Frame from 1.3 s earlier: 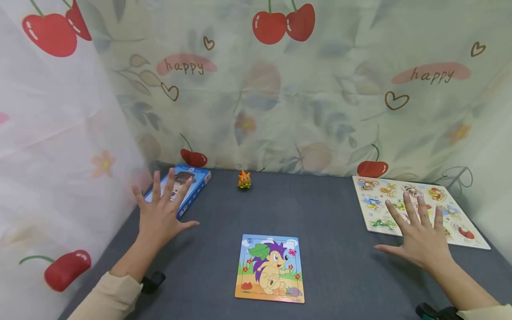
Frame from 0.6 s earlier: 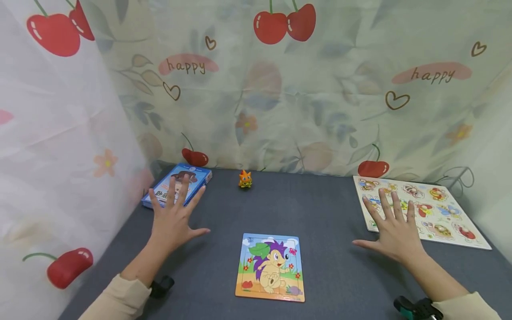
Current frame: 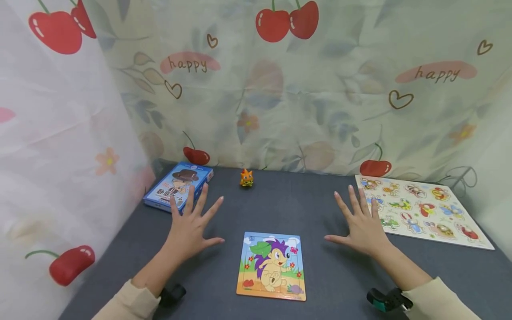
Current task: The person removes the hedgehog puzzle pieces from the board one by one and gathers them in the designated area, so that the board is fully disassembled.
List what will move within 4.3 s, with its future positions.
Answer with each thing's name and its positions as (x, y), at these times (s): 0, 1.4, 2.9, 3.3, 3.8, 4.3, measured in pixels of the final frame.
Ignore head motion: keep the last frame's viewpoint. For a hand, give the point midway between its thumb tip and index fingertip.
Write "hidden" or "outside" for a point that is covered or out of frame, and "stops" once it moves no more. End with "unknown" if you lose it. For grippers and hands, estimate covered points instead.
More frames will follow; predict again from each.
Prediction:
left hand: (225, 217) (257, 260) (258, 270) stops
right hand: (328, 213) (265, 235) (253, 241) (251, 241) (251, 240) (256, 237)

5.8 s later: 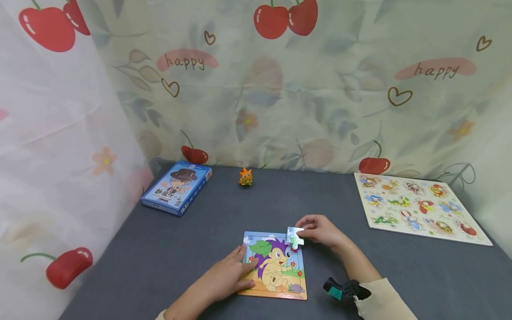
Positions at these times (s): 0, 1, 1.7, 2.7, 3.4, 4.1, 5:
sky and green leaf corner puzzle piece: (295, 236) (322, 238) stops
left hand: (259, 270) (259, 273) (259, 274) (259, 273) (271, 274) stops
right hand: (295, 228) (320, 227) (318, 230) (319, 231) (294, 230) (274, 240) (269, 240)

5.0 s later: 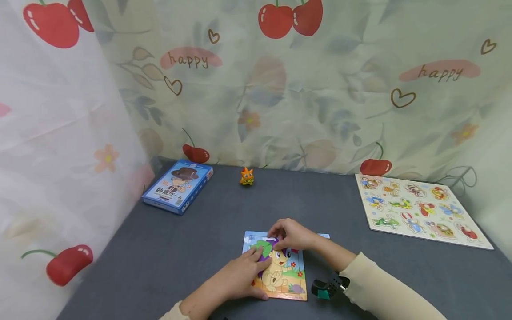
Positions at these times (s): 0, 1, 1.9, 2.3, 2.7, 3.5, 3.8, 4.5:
purple spikes and green tab puzzle piece: (272, 244) (273, 242) (288, 239) (310, 237) (327, 237) (351, 241) stops
right hand: (270, 240) (275, 236) (290, 232) (311, 228) (327, 228) (349, 232) (347, 233) (346, 237)

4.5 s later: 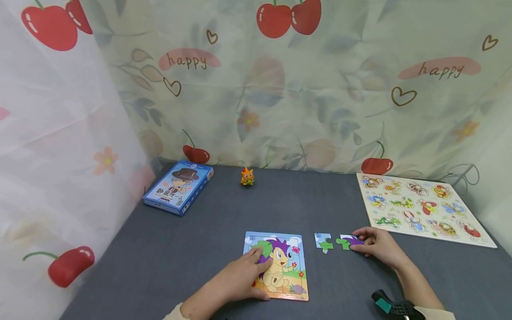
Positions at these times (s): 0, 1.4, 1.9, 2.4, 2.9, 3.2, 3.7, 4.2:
right hand: (347, 237) (331, 231) (306, 233) (288, 238) (284, 241) (283, 241) (284, 238) (287, 238)

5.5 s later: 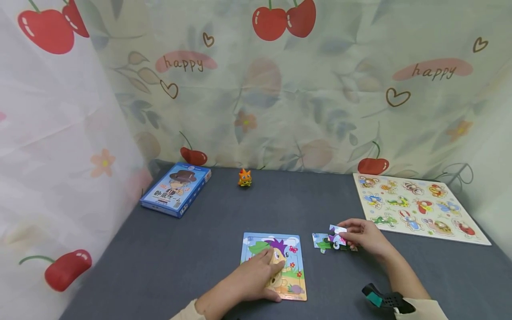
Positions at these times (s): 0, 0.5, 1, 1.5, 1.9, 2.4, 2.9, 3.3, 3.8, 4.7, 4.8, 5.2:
pink butterfly corner puzzle piece: (338, 235) (357, 234) (370, 236) (376, 242) (375, 244) stops
right hand: (335, 227) (353, 225) (366, 226) (371, 232) (370, 234) (371, 237) (370, 238) (370, 238) (360, 232) (293, 241) (286, 243) (265, 251)

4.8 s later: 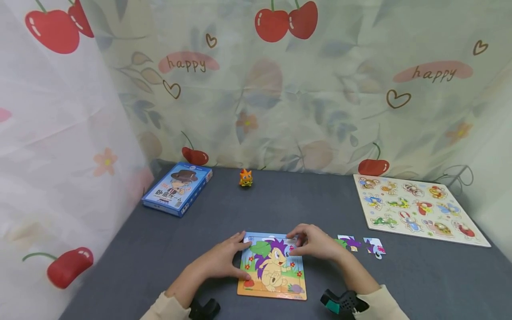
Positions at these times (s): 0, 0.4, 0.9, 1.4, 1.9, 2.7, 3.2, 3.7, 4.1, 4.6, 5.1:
red flowers and purple spikes puzzle piece: (254, 263) (254, 263) (254, 263) (255, 262) (256, 263) (261, 260) (284, 256) (308, 255) (321, 260) (327, 268) (328, 269)
right hand: (287, 243) (266, 251) (260, 255) (258, 255) (259, 251) (266, 247) (288, 243) (309, 244) (324, 250) (329, 258) (328, 260)

